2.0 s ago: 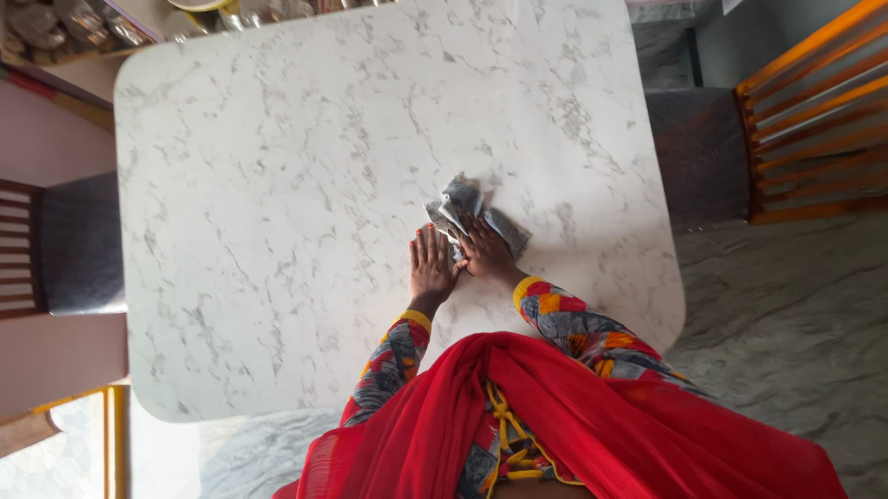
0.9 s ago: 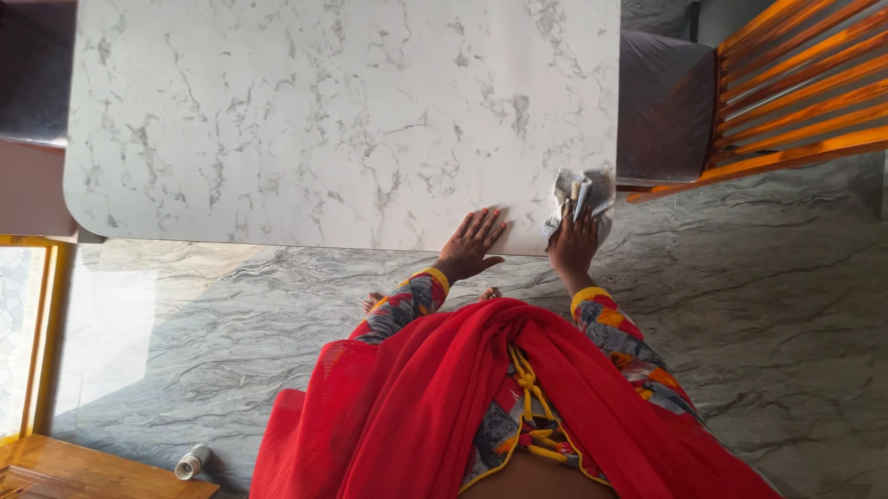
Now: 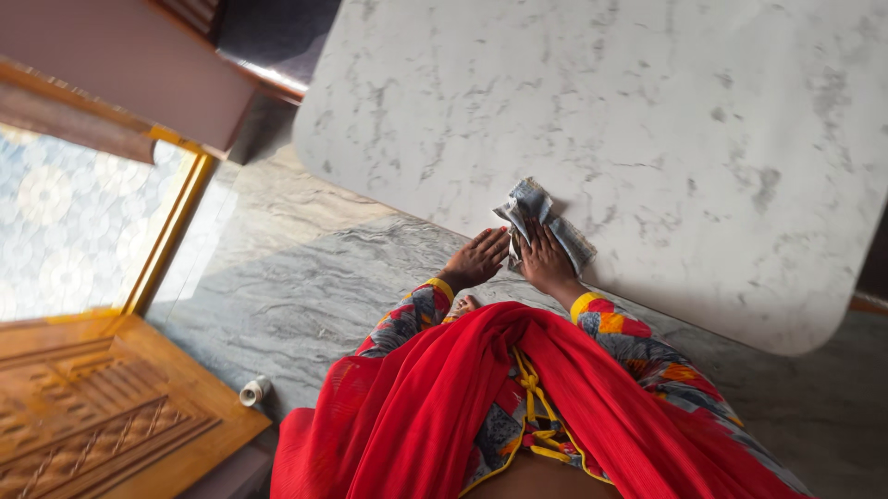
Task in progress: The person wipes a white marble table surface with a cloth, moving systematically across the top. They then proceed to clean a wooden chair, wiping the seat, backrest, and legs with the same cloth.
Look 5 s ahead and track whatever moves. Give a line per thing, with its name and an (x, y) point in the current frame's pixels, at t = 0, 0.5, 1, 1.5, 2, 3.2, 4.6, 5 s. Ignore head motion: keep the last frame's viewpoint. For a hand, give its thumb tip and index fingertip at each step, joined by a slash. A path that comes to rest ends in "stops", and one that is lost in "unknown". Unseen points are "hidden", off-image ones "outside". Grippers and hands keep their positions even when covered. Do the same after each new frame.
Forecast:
grey-white cleaning cloth: (538, 219) (437, 187) (396, 173) (328, 133) (305, 95) (282, 29) (272, 10) (190, 96)
wooden slat-back chair with dark seat: (257, 30) (257, 30) (257, 30) (257, 30) (257, 30) (263, 4) outside outside
left hand: (500, 266)/(509, 243) (412, 246)/(421, 222) (365, 227)/(349, 197) (320, 180)/(306, 154) (288, 122)/(279, 99) (89, 12)/outside outside outside
right hand: (524, 262)/(526, 233) (435, 224)/(422, 197) (395, 213)/(378, 183) (325, 183)/(312, 156) (295, 141)/(291, 113) (263, 31)/(282, 7) outside/(281, 0) (187, 80)/(208, 90)

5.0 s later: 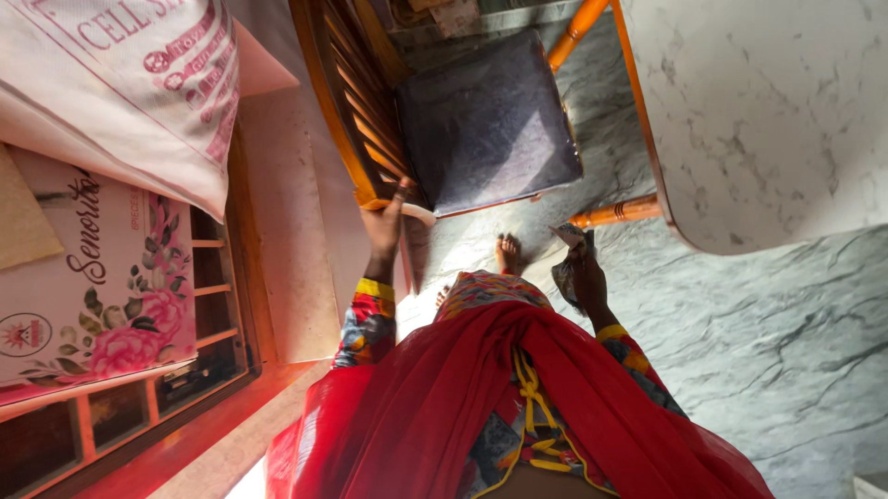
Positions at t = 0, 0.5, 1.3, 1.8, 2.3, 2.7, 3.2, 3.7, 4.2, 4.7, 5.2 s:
grey-white cleaning cloth: (573, 263) (527, 243) (538, 306) (580, 320) (491, 278) (427, 225) (437, 219) (430, 261) (379, 252) (546, 317) (610, 329)
wooden slat-back chair with dark seat: (444, 125) (452, 178) (519, 236) (535, 253) (508, 258) (499, 233) (512, 231) (500, 248) (492, 265) (508, 284) (541, 292)
left hand: (404, 184)/(393, 182) (473, 259)/(453, 254) (567, 329)/(554, 312) (610, 366)/(602, 348) (440, 294)/(428, 275) (399, 225)/(388, 185) (392, 221)/(391, 198) (390, 286)/(387, 260) (363, 310)/(333, 270) (466, 315)/(442, 284) (581, 335)/(561, 311)
right hand: (571, 250)/(574, 248) (538, 245)/(534, 241) (560, 332)/(538, 280) (606, 348)/(579, 302) (523, 298)/(512, 264) (436, 242)/(431, 211) (412, 231)/(407, 207) (412, 284)/(400, 259) (376, 277)/(359, 252) (481, 315)/(484, 300) (625, 337)/(631, 322)

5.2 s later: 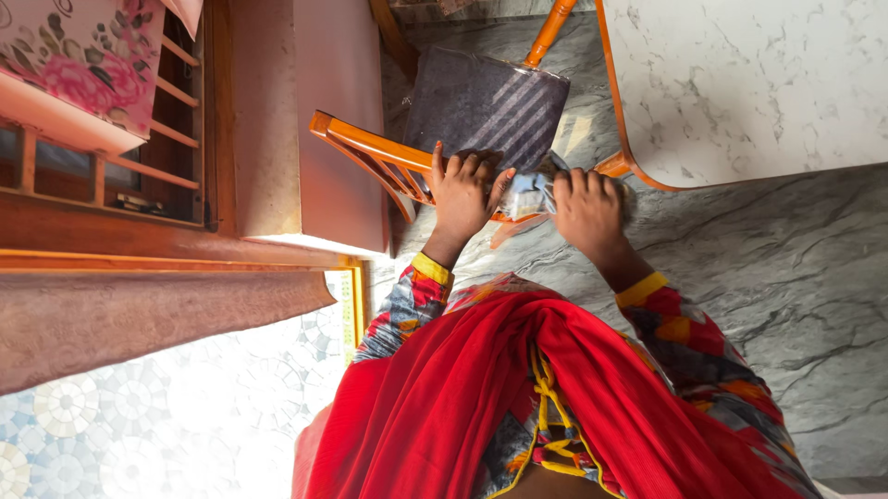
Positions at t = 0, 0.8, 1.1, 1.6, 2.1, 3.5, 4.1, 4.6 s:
grey-white cleaning cloth: (544, 190) (533, 185) (444, 161) (343, 113) (450, 158) (555, 210) (553, 206) (551, 203)
wooden slat-back chair with dark seat: (479, 139) (462, 135) (448, 126) (418, 128) (447, 129) (519, 143) (523, 142) (508, 149)
left hand: (510, 172)/(496, 155) (489, 175)/(473, 154) (397, 146)/(372, 111) (290, 134)/(284, 99) (373, 143)/(353, 110) (595, 177)/(583, 165) (602, 206)/(599, 184) (581, 225)/(573, 206)
right hand: (557, 199)/(562, 180) (519, 194)/(523, 177) (424, 167)/(426, 142) (337, 130)/(335, 106) (394, 155)/(402, 142) (556, 209)/(562, 189) (545, 201)/(547, 185) (554, 206)/(547, 189)

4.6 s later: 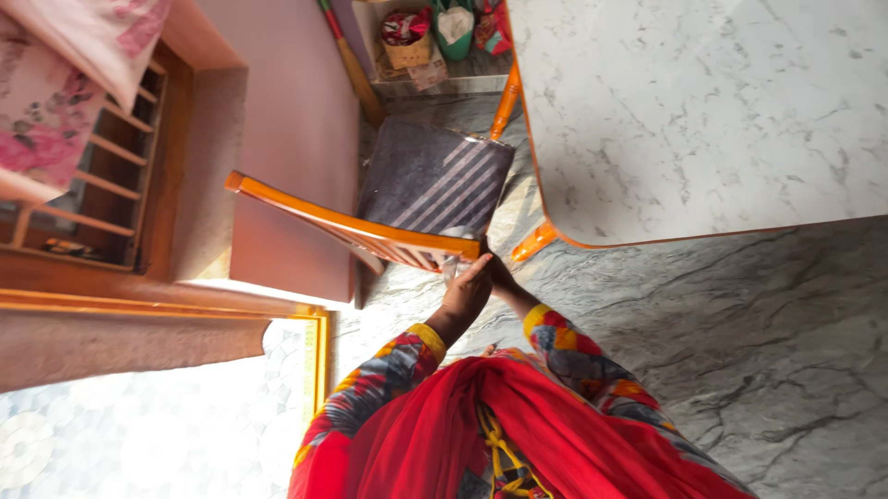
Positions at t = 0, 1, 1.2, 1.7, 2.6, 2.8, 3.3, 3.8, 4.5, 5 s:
wooden slat-back chair with dark seat: (416, 208) (420, 218) (426, 209) (432, 210) (418, 213) (418, 209) (437, 218) (442, 248) (450, 259) (438, 246)
left hand: (484, 279)/(478, 261) (471, 279)/(457, 271) (464, 275)/(457, 267) (492, 269)/(470, 266) (483, 274)/(472, 265) (483, 271)/(473, 258) (482, 255)/(474, 248) (477, 249)/(458, 242) (475, 247)/(447, 240) (474, 253)/(457, 246)
right hand: (461, 261)/(458, 245) (487, 263)/(481, 258) (490, 254)/(482, 251) (478, 259)/(466, 247) (473, 259)/(465, 252) (472, 257)/(463, 252) (475, 262)/(466, 246) (464, 258)/(462, 241) stops

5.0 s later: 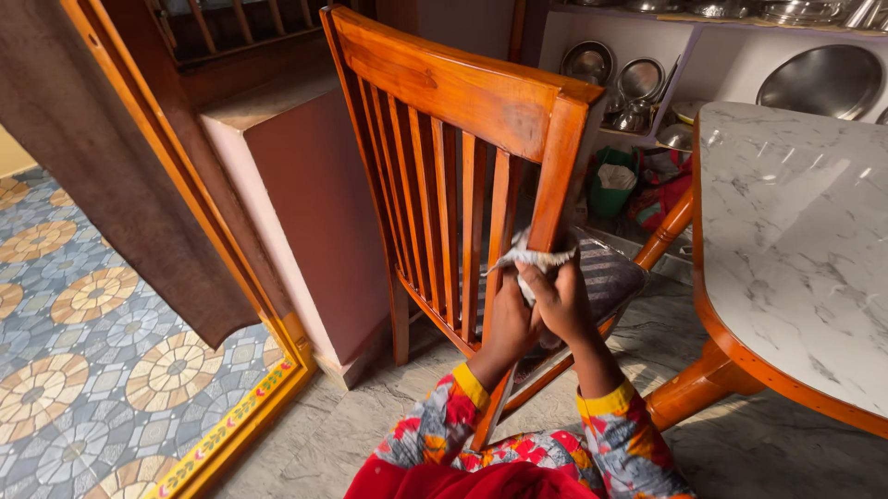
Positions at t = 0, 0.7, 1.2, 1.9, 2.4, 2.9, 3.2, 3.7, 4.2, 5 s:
grey-white cleaning cloth: (533, 258) (520, 303) (553, 166) (528, 283) (509, 337) (503, 347) (538, 234) (552, 207) (520, 314) (513, 358)
wooden slat-back chair with dark seat: (499, 236) (489, 235) (479, 225) (493, 226) (491, 241) (492, 255) (481, 254) (480, 238) (497, 244) (490, 248)
left hand: (546, 292)/(525, 266) (528, 337)/(517, 305) (573, 219)/(534, 169) (537, 306)/(525, 281) (517, 352)/(515, 335) (520, 366)/(519, 339) (547, 271)/(548, 242) (566, 244)/(538, 208) (530, 331)/(525, 307) (504, 375)/(492, 352)
right hand: (524, 268)/(532, 247) (511, 309)/(515, 293) (543, 170)/(554, 148) (518, 283)/(524, 268) (503, 338)/(509, 324) (510, 350)/(511, 334) (538, 240)/(547, 209) (535, 210)/(549, 195) (507, 314)/(515, 300) (522, 368)/(544, 349)

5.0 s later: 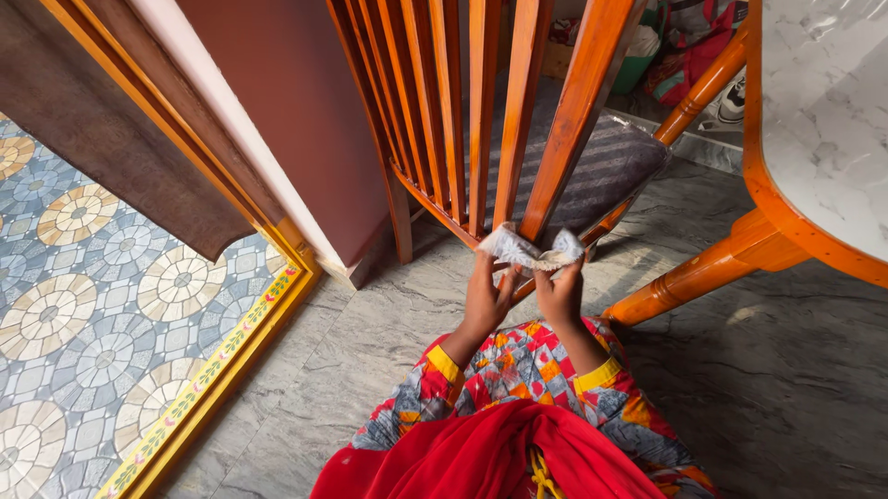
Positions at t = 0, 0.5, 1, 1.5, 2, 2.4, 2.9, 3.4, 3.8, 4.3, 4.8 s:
grey-white cleaning cloth: (527, 251) (498, 255) (476, 170) (523, 85) (538, 73) (520, 161) (506, 224) (506, 226) (539, 76) (525, 162) (500, 255)
wooden slat-back chair with dark seat: (506, 139) (506, 139) (506, 139) (506, 139) (499, 95) (507, 92) (510, 122) (506, 123) (511, 123) (513, 106) (515, 125)
left hand: (518, 269)/(504, 246) (509, 262)/(454, 224) (485, 193)/(494, 158) (546, 72)/outside (555, 28)/outside (537, 126)/(513, 95) (525, 197)/(507, 183) (512, 226)/(498, 205) (553, 44)/outside (536, 137)/(499, 101) (514, 231)/(503, 215)
right hand: (536, 261)/(560, 240) (521, 270)/(527, 253) (539, 204)/(565, 175) (668, 84)/(685, 67) (581, 70)/(639, 1) (556, 134)/(601, 91) (526, 205)/(557, 181) (529, 222)/(539, 204) (553, 169)/(564, 151) (550, 179)/(573, 148) (541, 192)/(559, 163)

